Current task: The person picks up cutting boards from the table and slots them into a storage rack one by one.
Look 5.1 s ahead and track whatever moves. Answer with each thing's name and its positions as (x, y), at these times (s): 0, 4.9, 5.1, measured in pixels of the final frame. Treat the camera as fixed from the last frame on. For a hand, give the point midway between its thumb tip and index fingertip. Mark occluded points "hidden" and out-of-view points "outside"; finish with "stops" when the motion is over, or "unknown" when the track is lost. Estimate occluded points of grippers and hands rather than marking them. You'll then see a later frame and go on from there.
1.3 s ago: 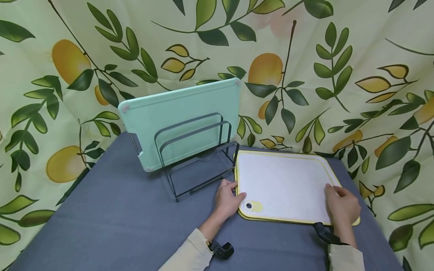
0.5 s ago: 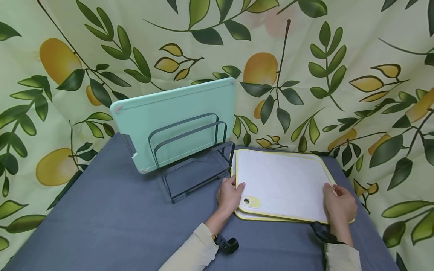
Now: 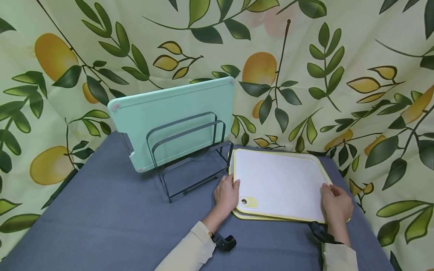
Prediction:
smaller white cutting board with yellow rim: (281, 184) (280, 167) (277, 163)
left hand: (239, 178) (225, 160) (220, 158)
right hand: (335, 185) (341, 171) unknown

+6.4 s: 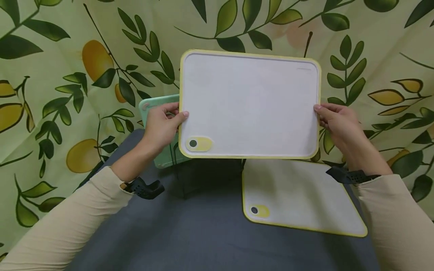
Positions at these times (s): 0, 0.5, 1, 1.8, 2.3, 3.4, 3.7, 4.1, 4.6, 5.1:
smaller white cutting board with yellow rim: (250, 105) (232, 95) (219, 84) (201, 73) (198, 81) (193, 111) (194, 115) (196, 122) (198, 128) (199, 131)
left hand: (187, 107) (171, 101) (156, 94) (140, 89) (140, 97) (141, 126) (144, 131) (147, 139) (150, 147) (152, 152)
right hand: (317, 104) (297, 90) (282, 79) (266, 69) (261, 76) (250, 99) (250, 104) (251, 110) (251, 117) (252, 121)

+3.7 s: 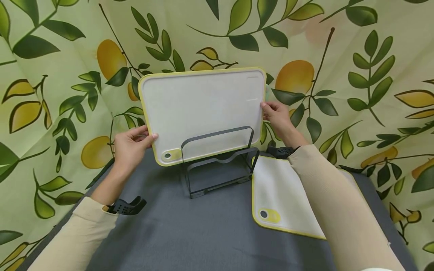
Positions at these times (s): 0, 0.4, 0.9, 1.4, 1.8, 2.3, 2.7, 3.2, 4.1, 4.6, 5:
smaller white cutting board with yellow rim: (205, 115) (207, 122) (209, 128) (210, 131) stops
larger white cutting board with yellow rim: (286, 196) (286, 196) (286, 196) (286, 196) (286, 196) (286, 196) (286, 196) (286, 196) (314, 192) (319, 194) (323, 187)
left hand: (155, 130) (158, 138) (161, 146) (163, 151) (159, 160) (198, 180) (226, 191) (247, 194) (262, 196) (266, 190) (269, 182)
right hand: (263, 103) (264, 110) (264, 118) (264, 121) (277, 136) (320, 165) (335, 183) (355, 199) (378, 214) (387, 219) (389, 219)

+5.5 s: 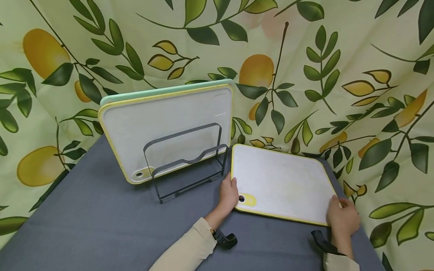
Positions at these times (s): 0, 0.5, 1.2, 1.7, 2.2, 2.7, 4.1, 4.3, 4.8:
larger white cutting board with yellow rim: (283, 184) (284, 182) (286, 181) (289, 181) (293, 177) (297, 173) (293, 161) (291, 161) (288, 160)
left hand: (234, 176) (236, 175) (244, 177) (243, 176) (245, 171) (245, 166) (231, 156) (228, 155) (224, 156)
right hand: (345, 199) (348, 198) (344, 200) (351, 199) (354, 195) (359, 190) (359, 181) (358, 180) (361, 177)

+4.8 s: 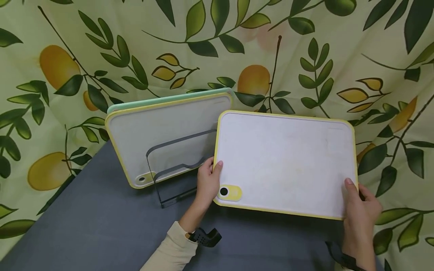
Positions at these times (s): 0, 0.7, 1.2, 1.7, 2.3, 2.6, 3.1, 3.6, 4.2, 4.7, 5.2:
larger white cutting board with yellow rim: (285, 163) (271, 156) (252, 149) (233, 139) (213, 125) (201, 119) (186, 111) (171, 105) (169, 109) (170, 116) (172, 122)
left hand: (223, 160) (207, 158) (187, 152) (165, 144) (141, 133) (130, 130) (116, 125) (101, 123) (102, 131) (105, 136) (109, 145)
right hand: (357, 181) (343, 171) (325, 159) (304, 147) (286, 136) (278, 125) (264, 113) (251, 106) (246, 110) (244, 115) (244, 120)

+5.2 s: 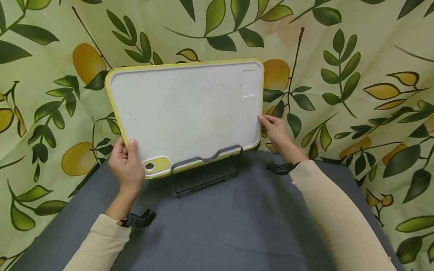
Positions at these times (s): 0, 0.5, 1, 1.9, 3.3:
larger white cutting board with yellow rim: (189, 117) (191, 123) (194, 129) (196, 138) hidden
left hand: (132, 137) (135, 144) (138, 152) (142, 160) unknown
right hand: (261, 116) (260, 122) (259, 128) (260, 137) unknown

